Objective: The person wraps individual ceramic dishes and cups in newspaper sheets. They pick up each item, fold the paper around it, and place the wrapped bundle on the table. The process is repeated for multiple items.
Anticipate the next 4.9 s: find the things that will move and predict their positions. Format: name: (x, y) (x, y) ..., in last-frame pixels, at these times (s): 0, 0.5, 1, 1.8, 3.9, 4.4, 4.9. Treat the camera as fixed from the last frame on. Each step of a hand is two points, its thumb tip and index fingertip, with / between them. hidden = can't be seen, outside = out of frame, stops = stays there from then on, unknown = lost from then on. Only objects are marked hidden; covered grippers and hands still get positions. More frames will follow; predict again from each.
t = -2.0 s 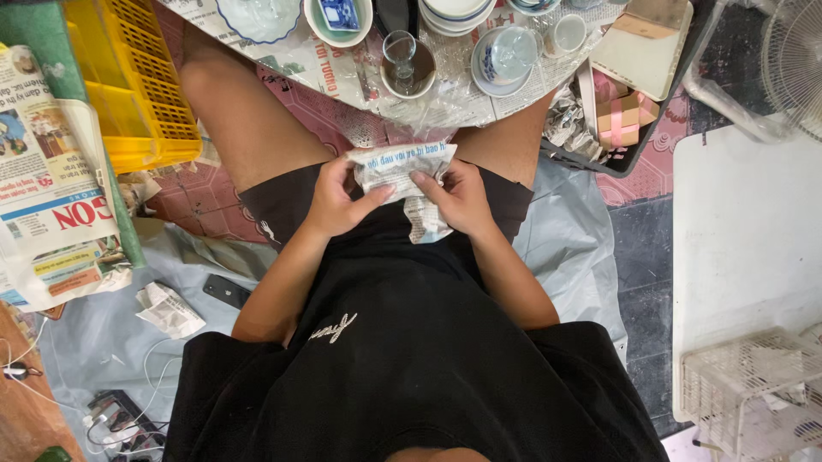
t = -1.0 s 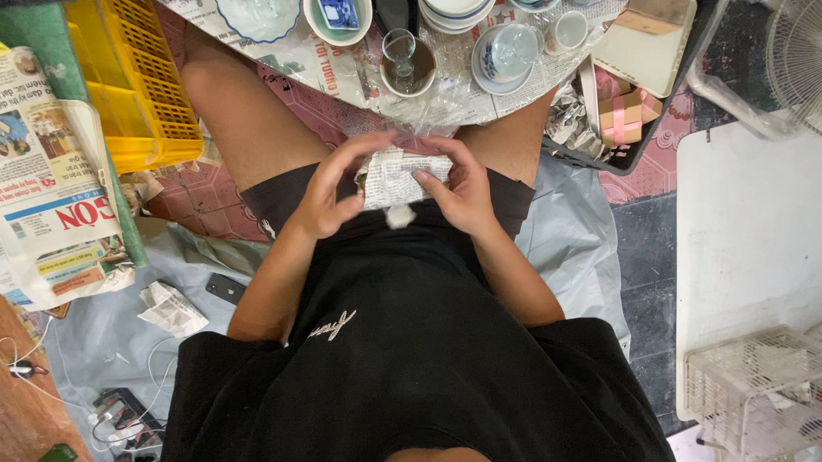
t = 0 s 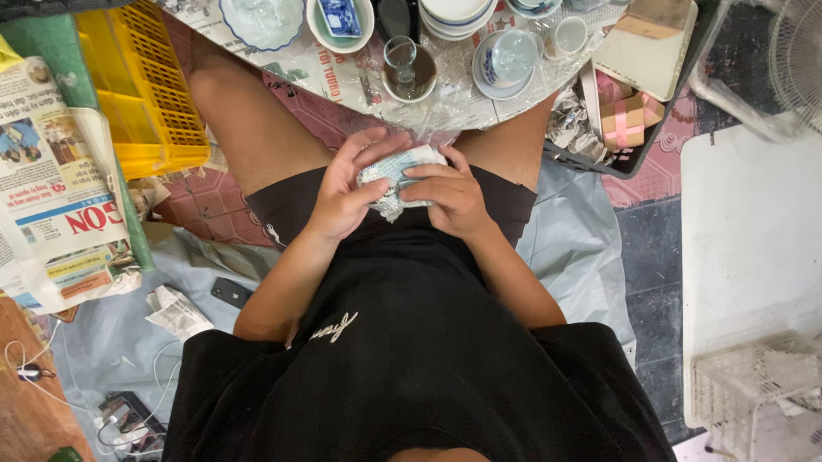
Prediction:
newspaper piece with blue headline: (401, 177) (406, 174) (409, 179) (402, 198) hidden hidden hidden
left hand: (387, 183)/(383, 131) (387, 185)/(380, 186) (395, 186)/(393, 168) (377, 196)/(394, 199) unknown
right hand: (430, 191)/(405, 197) (413, 179)/(419, 144) (413, 190)/(429, 149) (440, 194)/(418, 188) (323, 232)/(310, 188) (322, 234)/(306, 198) (342, 210)/(333, 172)

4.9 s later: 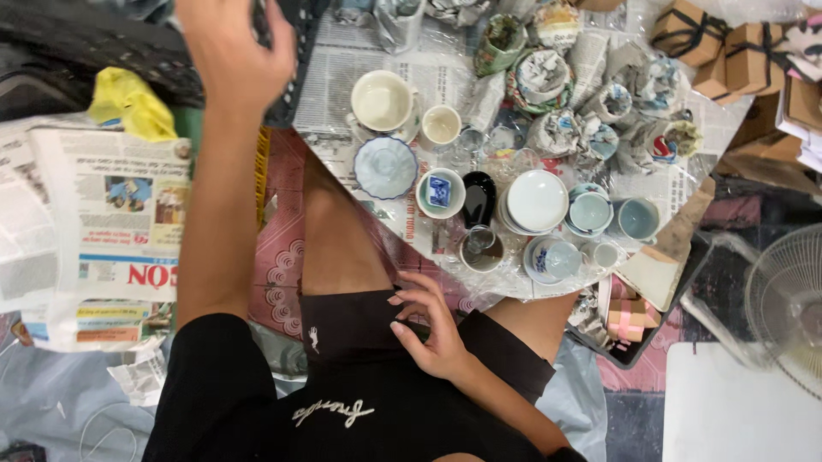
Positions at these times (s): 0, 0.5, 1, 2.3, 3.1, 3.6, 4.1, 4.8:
newspaper sheet with green photo: (399, 23) outside (405, 9) (447, 303) (442, 288) (438, 288) (442, 288) (449, 266)
left hand: (267, 13)/outside (406, 36)/outside (402, 32)/(401, 20) (428, 339)/(432, 325) (439, 336)/(438, 317) (430, 334)/(423, 310) (417, 321)/(412, 307) (416, 287)/(398, 248)
right hand: (396, 325)/(401, 293) (417, 288)/(439, 253) (424, 277)/(444, 241) (464, 297)/(435, 285) (457, 292)/(440, 270) (454, 295)/(435, 274) (463, 292)/(443, 268) (459, 299)/(460, 265)

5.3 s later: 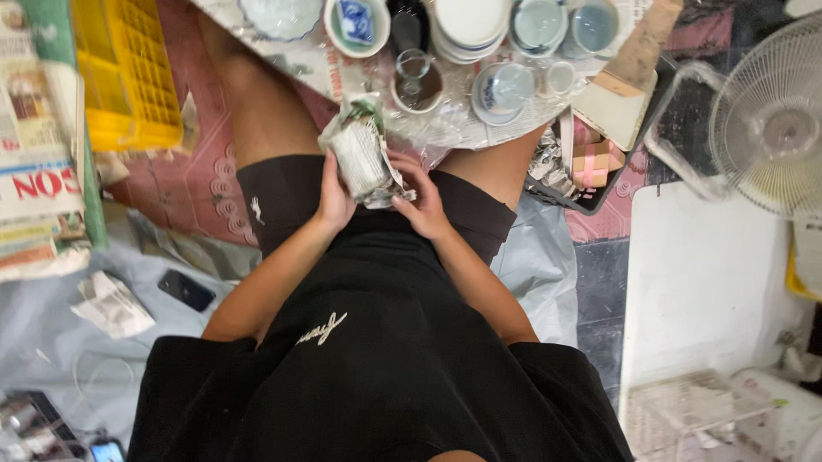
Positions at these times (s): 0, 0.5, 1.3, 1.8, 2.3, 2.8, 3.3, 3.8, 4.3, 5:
newspaper sheet with green photo: (363, 154) (364, 156) (380, 175) (377, 195) (352, 157) (375, 174) (373, 168) (372, 164) (357, 187) (390, 207)
white patterned ceramic mug: hidden hidden hidden (395, 181) (363, 132) outside outside outside outside hidden
left hand: (327, 154)/(359, 140) (347, 166)/(359, 146) (343, 154)/(369, 145) (361, 168)/(383, 167) (338, 146)/(362, 140) (353, 155)/(371, 151) (350, 149)/(371, 149) (347, 143)/(368, 143) (343, 157)/(366, 151) (329, 169)/(379, 157)
right hand: (392, 200)/(391, 165) (398, 186)/(408, 181) (410, 183)/(417, 173) (383, 220)/(392, 198) (392, 169)/(401, 134) outside outside outside (330, 179)/(322, 108) (450, 187)/(444, 183)

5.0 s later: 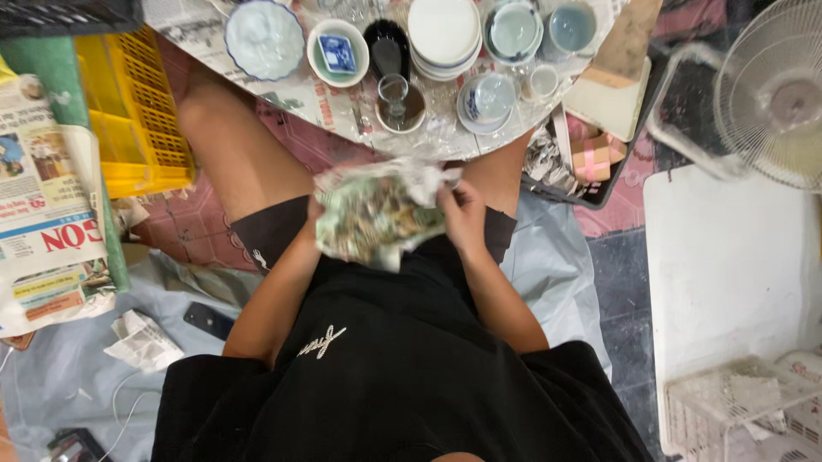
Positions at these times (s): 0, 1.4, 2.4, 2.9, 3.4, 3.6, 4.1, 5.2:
newspaper sheet with green photo: (380, 212) (416, 220) (419, 223) (409, 248) (400, 217) (391, 224) (390, 230) (380, 159)
left hand: (315, 180)/(365, 165) (348, 203)/(371, 193) (373, 211)/(367, 201) (386, 222)/(378, 195) (374, 199)/(368, 186) (357, 200)/(349, 191) (381, 222)/(377, 190) (363, 180)/(358, 172)
right hand: (438, 187)/(432, 184) (477, 199)/(481, 191) (479, 202)/(489, 195) (457, 207)/(479, 177) (445, 188)/(440, 178) (460, 179)/(454, 169) (434, 196)/(425, 176) (396, 217)/(418, 161)

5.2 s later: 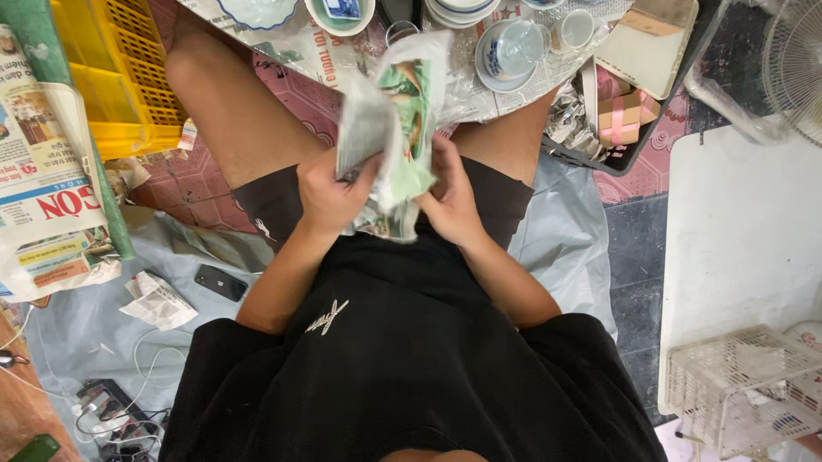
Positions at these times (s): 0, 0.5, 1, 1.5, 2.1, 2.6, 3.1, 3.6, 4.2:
newspaper sheet with green photo: (392, 132) (404, 159) (422, 158) (399, 154) (401, 187) (399, 177) (408, 167) (412, 155) (419, 160)
left hand: (373, 155)/(368, 147) (386, 164)/(386, 163) (396, 177)/(396, 171) (376, 159)/(378, 148) (367, 160)/(378, 165) (355, 151)/(370, 129) (385, 160)/(382, 148) (384, 152)/(388, 133) (383, 159)/(385, 138)
right hand: (408, 194)/(432, 135) (437, 155)/(431, 146) (452, 133)/(446, 123) (425, 167)/(424, 149) (423, 168)/(424, 169) (422, 164)/(422, 151) (425, 158)/(421, 152) (435, 147)/(435, 136) (446, 152)/(446, 141)

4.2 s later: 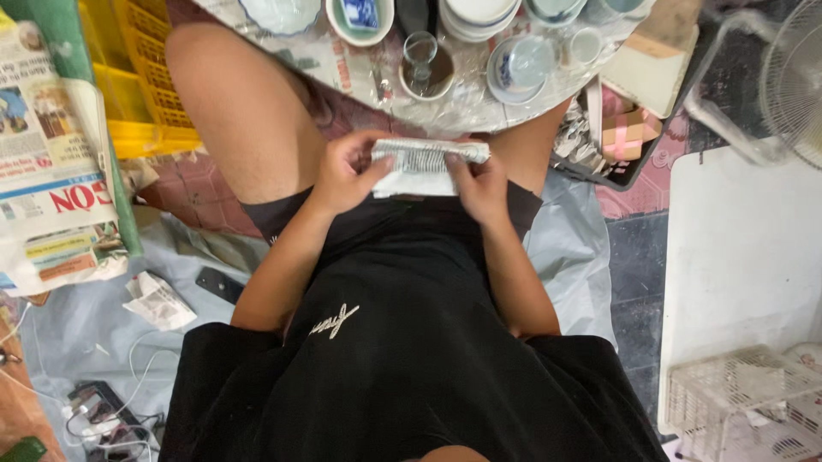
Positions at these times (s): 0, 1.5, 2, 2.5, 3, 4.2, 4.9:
newspaper sheet with green photo: (424, 168) (413, 190) (413, 212) (407, 165) (405, 185) (404, 161) (399, 172)
left hand: (389, 167)/(392, 146) (403, 177)/(403, 165) (411, 202)/(408, 183) (398, 164)/(396, 155) (387, 165)/(396, 167) (394, 160)/(391, 150) (379, 166)/(389, 168)
right hand: (450, 161)/(450, 150) (440, 156)/(433, 151) (424, 181)/(421, 171) (414, 169)/(412, 158) (421, 174)/(414, 166) (418, 162)/(411, 154) (430, 173)/(409, 169)

